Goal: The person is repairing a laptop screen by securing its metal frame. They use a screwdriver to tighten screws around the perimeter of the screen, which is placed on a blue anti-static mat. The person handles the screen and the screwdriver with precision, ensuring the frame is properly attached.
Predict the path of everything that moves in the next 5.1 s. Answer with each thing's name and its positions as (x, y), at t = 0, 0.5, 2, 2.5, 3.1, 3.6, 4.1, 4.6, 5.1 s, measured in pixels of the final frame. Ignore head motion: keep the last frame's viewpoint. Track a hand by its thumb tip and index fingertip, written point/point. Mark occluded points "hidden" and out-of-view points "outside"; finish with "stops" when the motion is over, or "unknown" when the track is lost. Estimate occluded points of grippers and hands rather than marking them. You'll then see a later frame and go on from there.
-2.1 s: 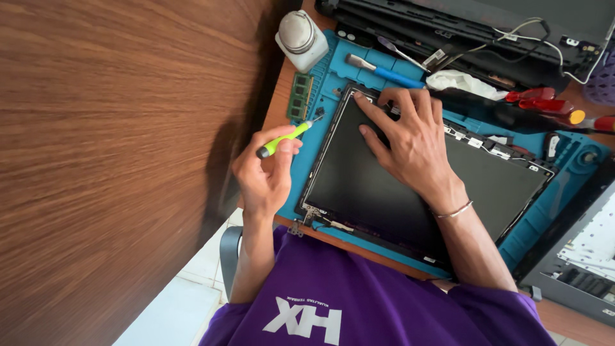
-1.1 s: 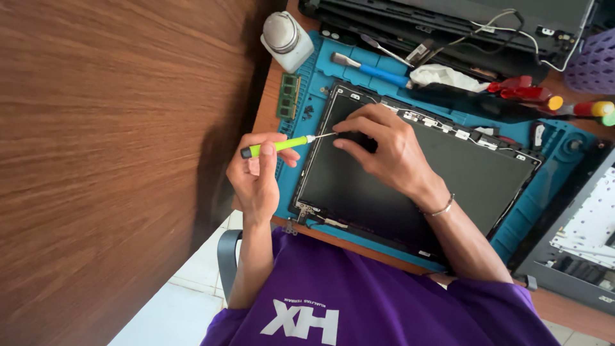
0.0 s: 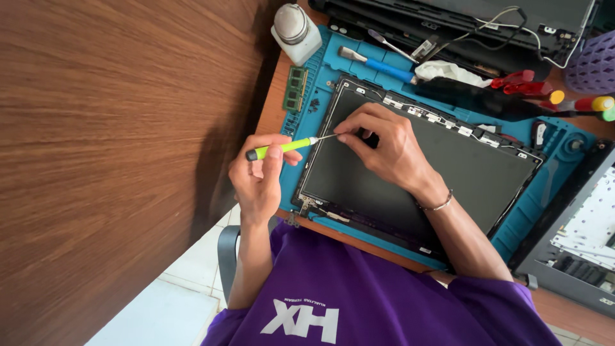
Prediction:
green precision screwdriver: (287, 147) (293, 144) (324, 84) hidden hidden hidden hidden hidden hidden
left hand: (278, 146)/(286, 139) (291, 151)/(290, 135) (330, 85)/(322, 83) (340, 90)/(355, 70) (350, 90)/(361, 74) (343, 81)/(349, 66) (347, 84)/(346, 72) (332, 85)/(336, 68) (336, 85)/(343, 65)
right hand: (341, 139)/(339, 130) (342, 133)/(341, 125) (360, 123)/(361, 91) (360, 123)/(360, 93) (357, 123)/(357, 89) (360, 125)/(359, 95) (362, 125)/(361, 94) (361, 124)/(360, 93) (356, 120)/(355, 86)

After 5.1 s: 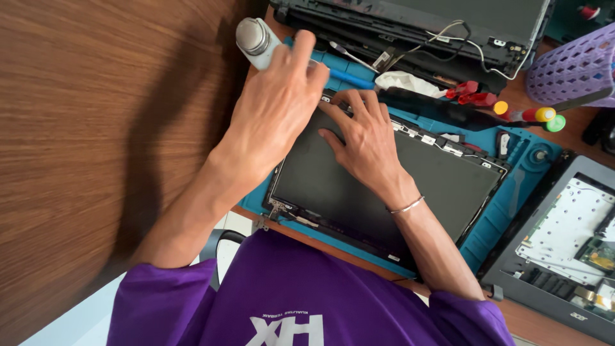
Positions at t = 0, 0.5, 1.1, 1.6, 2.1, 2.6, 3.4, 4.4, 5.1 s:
green precision screwdriver: hidden hidden hidden hidden hidden hidden hidden (267, 112) (239, 165)
left hand: (295, 94)/(299, 75) (302, 83)/(297, 81) (295, 77)/(287, 79) (289, 90)/(278, 92) (313, 87)/(293, 75) (311, 87)/(311, 80) (296, 78)/(293, 77) (262, 122)/(257, 114) (243, 164)/(238, 156)
right hand: (315, 127)/(312, 95) (318, 127)/(315, 94) (318, 130)/(317, 95) (317, 130)/(316, 97) (327, 150)/(321, 104) (326, 146)/(320, 101) (323, 143)/(318, 99) (324, 151)/(322, 121) (268, 131)/(268, 118)

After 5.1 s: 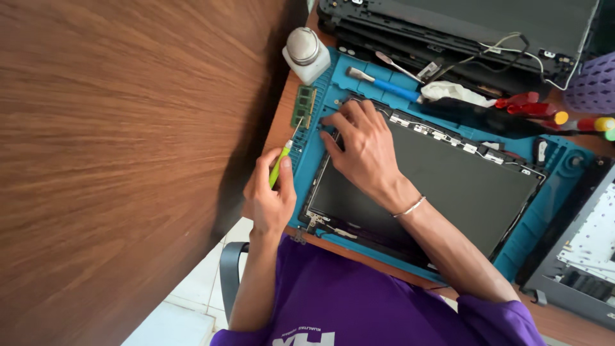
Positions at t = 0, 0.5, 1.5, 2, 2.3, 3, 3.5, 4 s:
green precision screwdriver: (282, 161) (281, 159) (282, 160) (283, 161) (306, 174) (296, 174) (313, 167) (321, 168)
laptop screen panel with frame: (420, 191) (420, 191) (420, 191) (420, 191) (420, 191) (420, 198) (420, 201) (418, 207)
left hand: (286, 159)/(280, 150) (286, 158)/(280, 151) (286, 158)/(281, 151) (289, 161)/(282, 152) (305, 176)/(303, 169) (296, 177)/(303, 171) (311, 171)/(314, 169) (323, 172)/(319, 168)
right hand: (317, 128)/(320, 116) (317, 126)/(323, 117) (326, 133)/(330, 125) (331, 134)/(332, 123) (387, 142)/(397, 118) (380, 148)/(404, 121) (406, 138)/(412, 125) (431, 145)/(430, 142)

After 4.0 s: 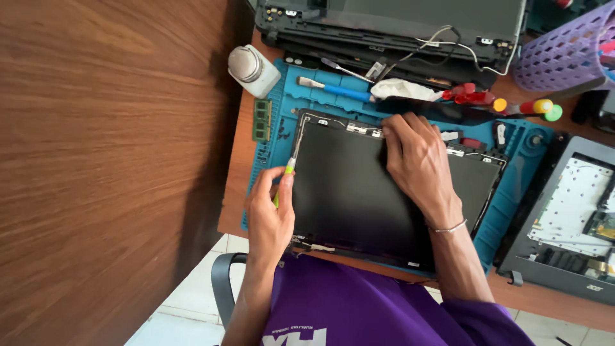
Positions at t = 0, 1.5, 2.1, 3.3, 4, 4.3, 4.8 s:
green precision screwdriver: (288, 171) (271, 150) (262, 137) (273, 188) (280, 193) (287, 194) (293, 193)
laptop screen panel with frame: (392, 193) (393, 212) (389, 212) (384, 216) stops
left hand: (290, 175)/(288, 172) (267, 157)/(264, 148) (258, 142)/(256, 134) (270, 189)/(272, 182) (276, 193)/(278, 187) (283, 195)/(285, 187) (291, 194)/(293, 186)
right hand: (389, 131)/(387, 129) (385, 163)/(387, 147) (351, 158)/(353, 139) (316, 170)/(315, 161) (317, 175)/(315, 167) (330, 174)/(324, 168) (331, 176)/(328, 166)

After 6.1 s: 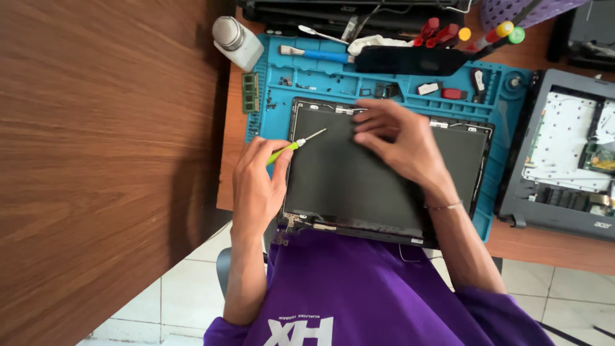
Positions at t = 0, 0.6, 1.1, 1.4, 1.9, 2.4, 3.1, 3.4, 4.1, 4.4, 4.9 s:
green precision screwdriver: (291, 147) (286, 136) (292, 130) (286, 126) (291, 115) (299, 97) (288, 113) (286, 112) (280, 113) (281, 113) (254, 195)
laptop screen panel with frame: (384, 174) (382, 177) (384, 178) (389, 176) (396, 161) (394, 148) (398, 141) stops
left hand: (291, 149)/(287, 145) (285, 136)/(286, 135) (289, 132)/(291, 130) (284, 129)/(290, 129) (290, 118)/(298, 113) (296, 101)/(303, 102) (284, 117)/(292, 115) (284, 117)/(291, 110) (277, 114)/(284, 108) (277, 117)/(285, 111) (253, 196)/(252, 193)
right hand: (358, 137)/(358, 100) (440, 140)/(463, 118) (417, 145)/(461, 119) (418, 141)/(466, 116) (434, 119)/(480, 103) (431, 101)/(473, 90) (368, 214)/(367, 152) (374, 217)/(367, 182) (385, 214)/(377, 204) (374, 209)/(372, 189) (316, 188)/(306, 180)

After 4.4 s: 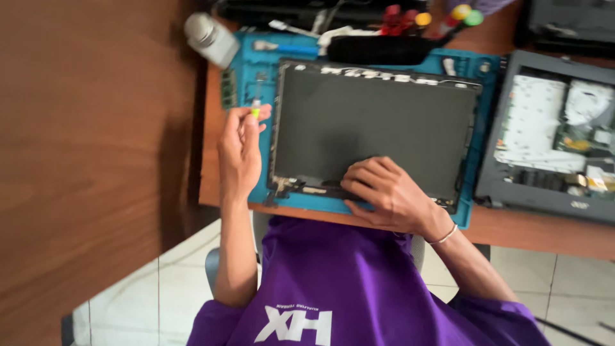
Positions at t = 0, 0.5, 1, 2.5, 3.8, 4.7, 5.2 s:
green precision screwdriver: (256, 112) (230, 192) (241, 189) hidden hidden hidden hidden
left hand: (251, 116)/(260, 111) (229, 193)/(228, 191) (239, 191)/(237, 190) (257, 181)/(252, 190) (265, 184)/(261, 188) (250, 187)/(251, 193) (247, 184)/(248, 196)
right hand: (349, 204)/(346, 184) (292, 184)/(282, 177) (300, 189)/(278, 187) (298, 188)/(286, 187) (299, 190)/(282, 186) stops

